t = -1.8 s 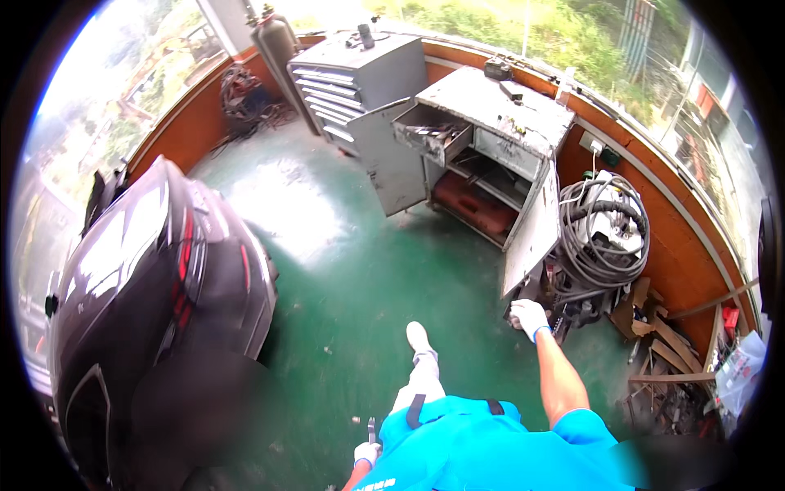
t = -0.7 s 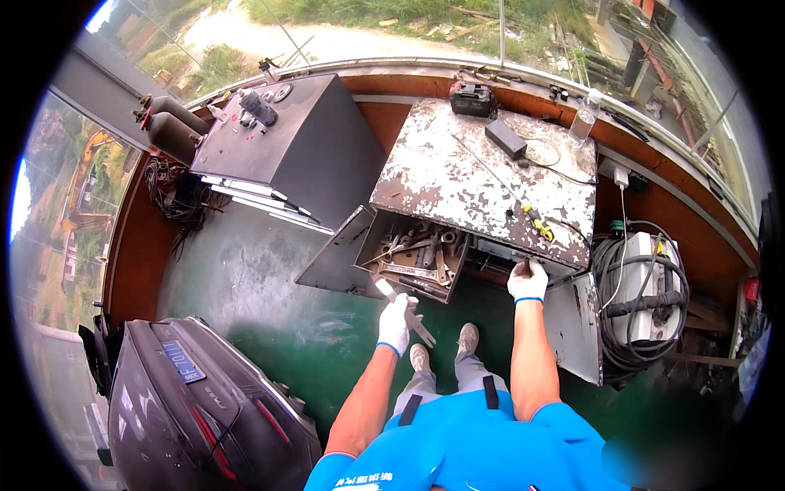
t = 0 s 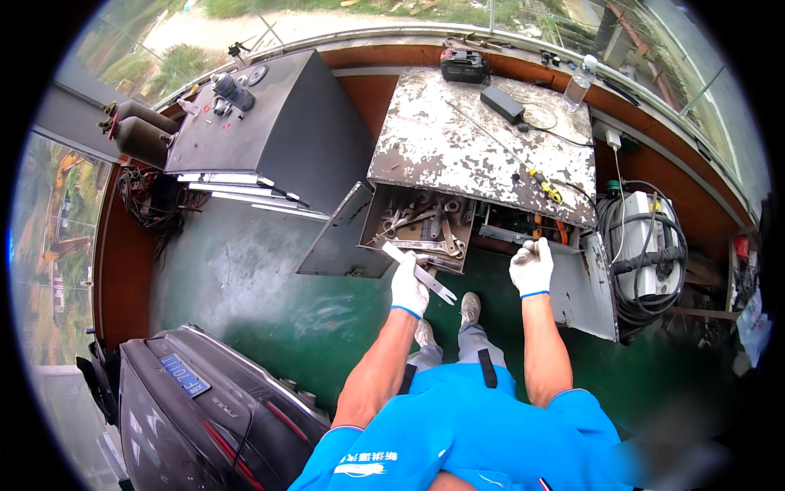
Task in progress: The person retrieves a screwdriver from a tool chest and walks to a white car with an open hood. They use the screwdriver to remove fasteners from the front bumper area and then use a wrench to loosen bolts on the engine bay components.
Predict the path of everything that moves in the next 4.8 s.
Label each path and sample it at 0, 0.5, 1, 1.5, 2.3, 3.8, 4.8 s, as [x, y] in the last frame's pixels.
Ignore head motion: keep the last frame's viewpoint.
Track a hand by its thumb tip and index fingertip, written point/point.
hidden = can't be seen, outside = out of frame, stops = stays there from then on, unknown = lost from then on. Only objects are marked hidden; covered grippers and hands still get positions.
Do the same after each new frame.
flat metal pry tool: [420, 273] [413, 277] [388, 297] [369, 302] [399, 296] [354, 336] [375, 391]
black and yellow screwdriver: hidden [507, 266] [507, 266] [508, 261] [511, 338] [363, 346] [385, 396]
metal drawer of screwdrivers and pliers: [527, 230] [524, 271] [525, 272] [525, 272] [525, 272] [530, 262] hidden
left hand: [409, 254]/[414, 253] [405, 256]/[412, 258] [384, 282]/[395, 285] [367, 289]/[375, 290] [415, 296]/[417, 293] [369, 345]/[364, 347] [405, 398]/[400, 395]
right hand: [542, 238]/[538, 245] [521, 320]/[516, 329] [508, 329]/[511, 335] [494, 271]/[515, 262] [508, 356]/[506, 344] [531, 300]/[531, 299] [420, 406]/[396, 401]

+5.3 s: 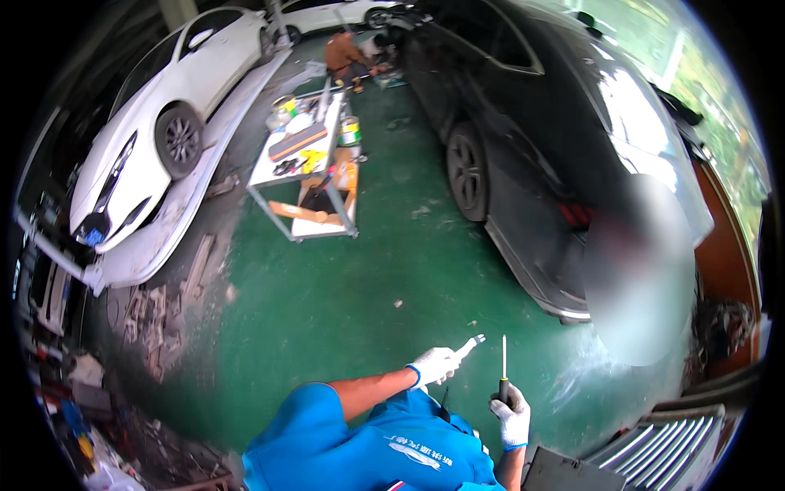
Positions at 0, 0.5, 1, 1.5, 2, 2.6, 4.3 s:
flat metal pry tool: [462, 352] [339, 297] [281, 386] [193, 293] [192, 234] [213, 146] hidden
black and yellow screwdriver: [504, 382] [439, 300] [283, 232] [224, 214] [227, 162] hidden hidden
left hand: [458, 364]/[459, 367] [335, 308]/[335, 315] [290, 390]/[292, 390] [195, 295]/[197, 298] [191, 235]/[192, 239] [214, 147]/[214, 150] [272, 75]/[270, 77]
right hand: [494, 404]/[500, 386] [442, 314]/[443, 314] [287, 235]/[289, 235] [226, 210]/[232, 214] [224, 162]/[231, 165] [268, 143]/[271, 145] [309, 73]/[308, 74]

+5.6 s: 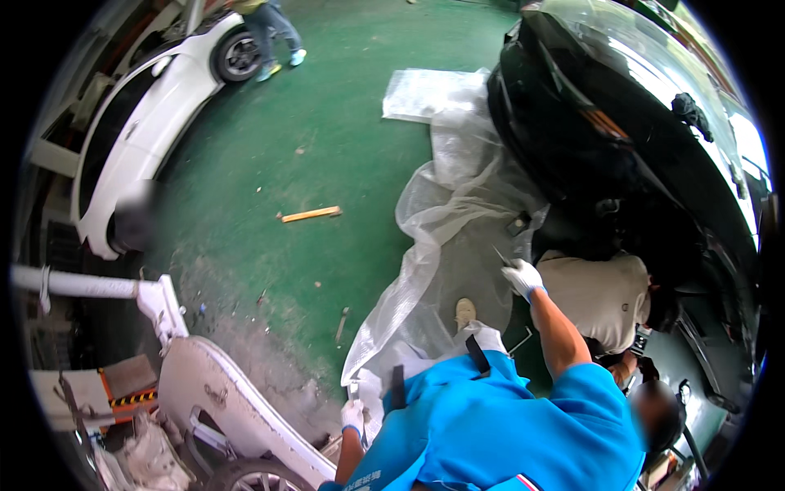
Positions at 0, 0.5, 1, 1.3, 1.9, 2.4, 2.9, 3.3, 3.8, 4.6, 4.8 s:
flat metal pry tool: [353, 392] [305, 235] [284, 115] [288, 83] [294, 48] [300, 27] [289, 3] outside outside outside outside
black and yellow screwdriver: [507, 261] [455, 199] [426, 109] [412, 71] [383, 22] outside outside outside outside outside outside
left hand: [365, 394]/[366, 395] [346, 293]/[348, 296] [288, 114]/[289, 121] [302, 121]/[300, 122] [296, 50]/[297, 51] [301, 28]/[301, 28] [310, 13]/[310, 12] outside outside outside outside
right hand: [511, 272]/[516, 270] [460, 200]/[464, 206] [440, 149]/[442, 154] [412, 70]/[414, 74] [384, 21]/[385, 22] [378, 10]/[379, 10] outside outside outside outside outside

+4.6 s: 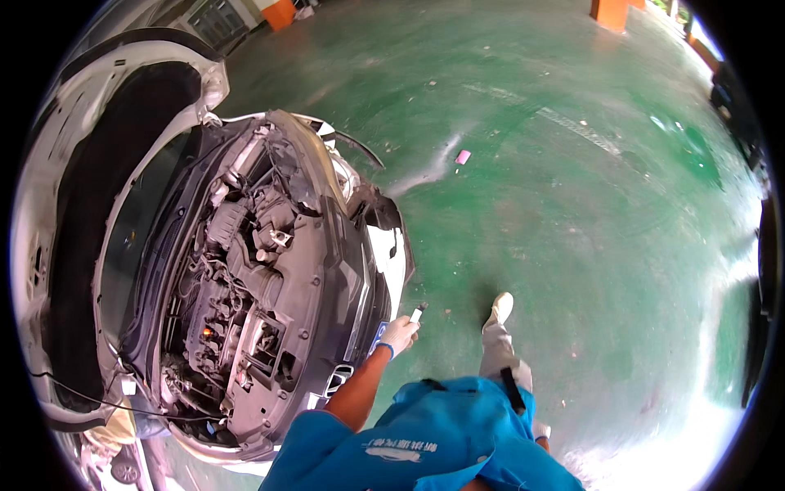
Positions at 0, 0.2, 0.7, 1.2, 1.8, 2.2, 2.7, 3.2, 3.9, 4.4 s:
flat metal pry tool: [416, 317] [422, 305] [434, 277] [389, 185] [426, 186] [425, 191] [382, 180] [408, 169] [388, 114] [377, 118]
black and yellow screwdriver: [534, 343] [541, 286] [540, 166] [538, 167] [460, 105] [419, 107] [387, 91] [373, 90] [366, 106] [374, 103]
left hand: [415, 325]/[414, 331] [410, 343]/[410, 346] [439, 278]/[439, 281] [399, 188]/[402, 193] [432, 182]/[437, 186] [431, 190]/[434, 190] [388, 176]/[393, 179] [411, 162]/[415, 167] [383, 111]/[389, 117] [373, 113]/[376, 119]
right hand: [530, 416]/[533, 421] [556, 340]/[560, 344] [548, 165]/[547, 167] [537, 163]/[540, 165] [461, 103]/[465, 104] [420, 100]/[425, 103] [396, 88]/[392, 95] [372, 94]/[373, 95] [365, 108]/[368, 107] [369, 107]/[370, 107]

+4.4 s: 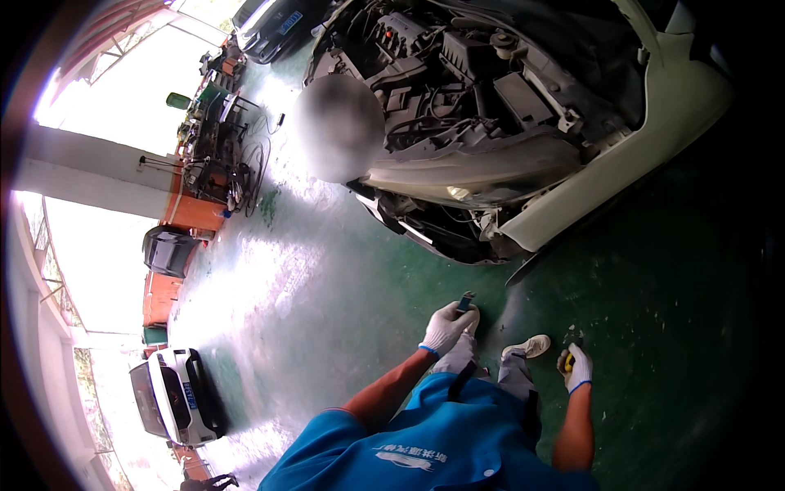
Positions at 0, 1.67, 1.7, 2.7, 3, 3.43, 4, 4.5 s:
flat metal pry tool: [462, 308] [525, 297] [525, 298] [526, 295] [513, 289] [503, 290] [503, 306] [508, 307]
black and yellow screwdriver: [569, 356] hidden hidden hidden [564, 313] [566, 313] [559, 293] [555, 295]
black wheel arch trim strip: [527, 264] [575, 262] [576, 262] [576, 258] [561, 250] [550, 259] [532, 269] [532, 269]
left hand: [473, 312]/[472, 310] [536, 295]/[537, 286] [537, 295]/[538, 286] [542, 296]/[539, 283] [531, 290]/[527, 271] [516, 292]/[513, 279] [516, 310]/[510, 306] [522, 308]/[515, 306]
right hand: [572, 344]/[571, 347] [558, 329]/[562, 332] [558, 328]/[562, 331] [561, 323]/[567, 325] [558, 322]/[566, 324] [558, 322]/[565, 322] [551, 316]/[562, 310] [546, 312]/[555, 301]

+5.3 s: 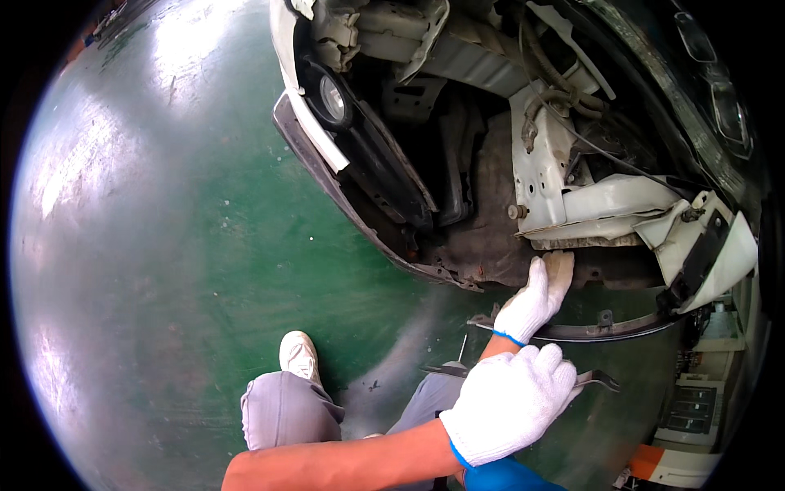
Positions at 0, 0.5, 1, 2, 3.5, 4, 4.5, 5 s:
flat metal pry tool: [521, 377] [509, 370] [505, 371] [523, 372] [456, 350] [464, 357] [472, 351] [419, 317]
left hand: [573, 388]/[556, 380] [560, 382]/[545, 375] [556, 387]/[540, 377] [522, 382]/[524, 374] [504, 352]/[493, 331] [503, 329]/[501, 305] [501, 335]/[505, 312] [534, 363]/[562, 329]
right hand: [537, 259]/[563, 246] [534, 251]/[560, 236] [530, 249]/[559, 234] [423, 308]/[450, 281] [431, 382]/[413, 375] [459, 363]/[422, 370] [442, 363]/[423, 361] [418, 334]/[407, 327]

